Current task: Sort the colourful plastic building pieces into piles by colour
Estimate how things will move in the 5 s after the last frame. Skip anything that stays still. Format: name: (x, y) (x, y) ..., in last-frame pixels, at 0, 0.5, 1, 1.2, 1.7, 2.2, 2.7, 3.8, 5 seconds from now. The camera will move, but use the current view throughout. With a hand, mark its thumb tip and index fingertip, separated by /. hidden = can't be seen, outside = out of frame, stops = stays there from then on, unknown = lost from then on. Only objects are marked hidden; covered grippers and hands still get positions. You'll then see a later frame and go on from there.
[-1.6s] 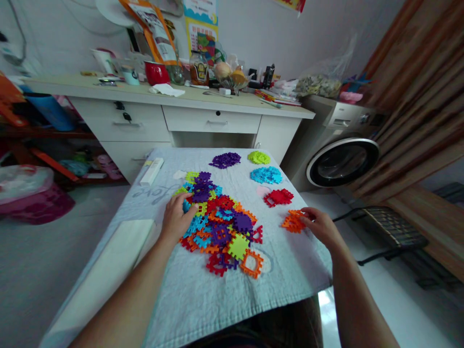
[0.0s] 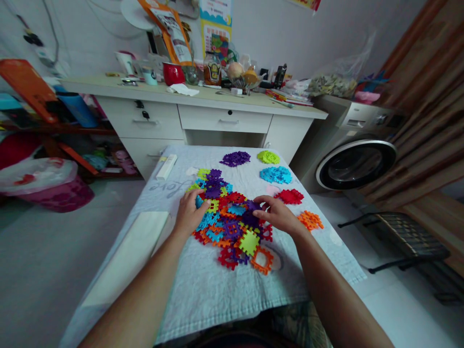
solid purple building piece: (254, 207) (243, 178) (229, 161) (229, 160) hidden hidden hidden hidden hidden
purple building piece: (215, 175) (215, 175) (215, 175) (215, 175) (215, 175) (216, 172) (219, 171) (236, 155) hidden
right hand: (254, 213)/(253, 204) (242, 184)/(242, 176) (231, 165)/(232, 159) (232, 163)/(232, 157) (225, 174)/(219, 171) (219, 175)/(219, 170) (222, 170)/(219, 168) (243, 158)/(241, 155) (223, 169)/(221, 169)

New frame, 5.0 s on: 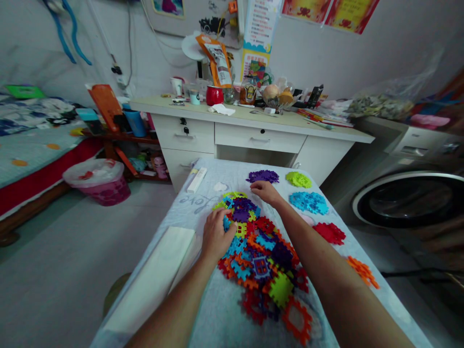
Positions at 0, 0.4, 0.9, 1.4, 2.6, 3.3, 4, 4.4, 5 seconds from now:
lime green building piece: (238, 195) (239, 195) (264, 178) (299, 178) hidden hidden hidden hidden hidden
lime green building piece: hidden hidden (230, 196) (230, 196) (230, 196) (232, 196) (298, 174) (302, 176) hidden
right hand: (253, 190)/(249, 189) (242, 199)/(241, 195) (266, 184)/(267, 183) (303, 179)/(303, 177) (273, 185)/(269, 184) (237, 199)/(233, 198) (302, 178)/(301, 176) (307, 180)/(305, 178) (312, 180)/(309, 175)

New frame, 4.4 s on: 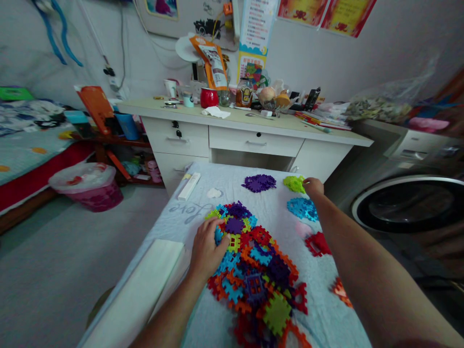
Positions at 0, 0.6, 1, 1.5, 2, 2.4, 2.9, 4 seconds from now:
red building piece: hidden (259, 237) (259, 237) (261, 236) (271, 236) (337, 233) (335, 244) hidden
right hand: (305, 186)/(303, 184) (310, 186)/(307, 181) (306, 206)/(302, 203) (267, 242)/(265, 229) (276, 237)/(276, 235) (343, 236)/(342, 235) (336, 247)/(336, 248) (275, 260)/(270, 251)

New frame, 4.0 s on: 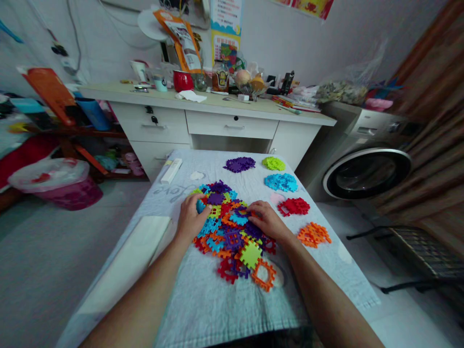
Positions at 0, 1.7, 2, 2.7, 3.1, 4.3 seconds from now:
purple open frame piece: (242, 212) (243, 167) (243, 167) (240, 166) (240, 166) hidden
right hand: (249, 218)/(245, 213) (247, 170)/(248, 167) (244, 174)/(240, 170) (244, 185)/(242, 182) (234, 196)/(228, 188) unknown

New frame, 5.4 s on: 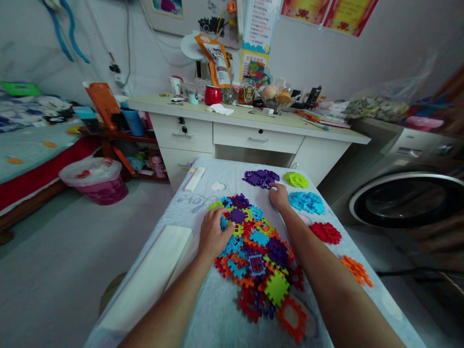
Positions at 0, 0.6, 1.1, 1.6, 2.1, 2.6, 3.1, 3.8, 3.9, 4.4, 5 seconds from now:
thin purple building piece: hidden hidden hidden hidden (245, 202) (253, 202) (266, 191) (275, 181) (273, 180) hidden hidden
right hand: (272, 191)/(269, 185) (269, 181)/(269, 176) (270, 183)/(271, 176) (262, 201)/(258, 197) (253, 209)/(241, 205) (255, 206)/(252, 205) (272, 187)/(271, 191) (274, 178)/(277, 180) (273, 176)/(277, 178) (276, 184)/(277, 184) (246, 218)/(242, 204)

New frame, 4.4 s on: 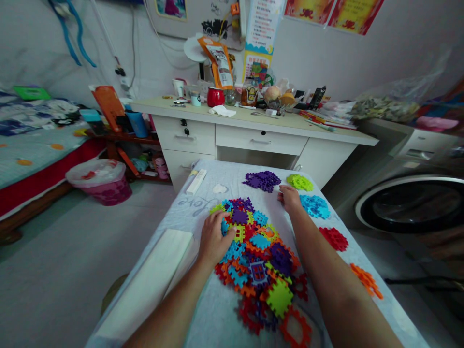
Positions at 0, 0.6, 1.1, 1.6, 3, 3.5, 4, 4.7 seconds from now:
solid purple square tile: (240, 217) (240, 216) (247, 202) (266, 179) hidden hidden hidden hidden
narrow purple building piece: hidden hidden hidden (247, 204) (268, 196) (276, 193) (281, 184) (272, 191)
right hand: (279, 187)/(280, 187) (248, 222)/(243, 208) (253, 210)/(250, 198) (267, 180)/(272, 177) (267, 192)/(269, 194) (275, 193)/(278, 191) (279, 193)/(278, 188) (271, 199)/(270, 191)

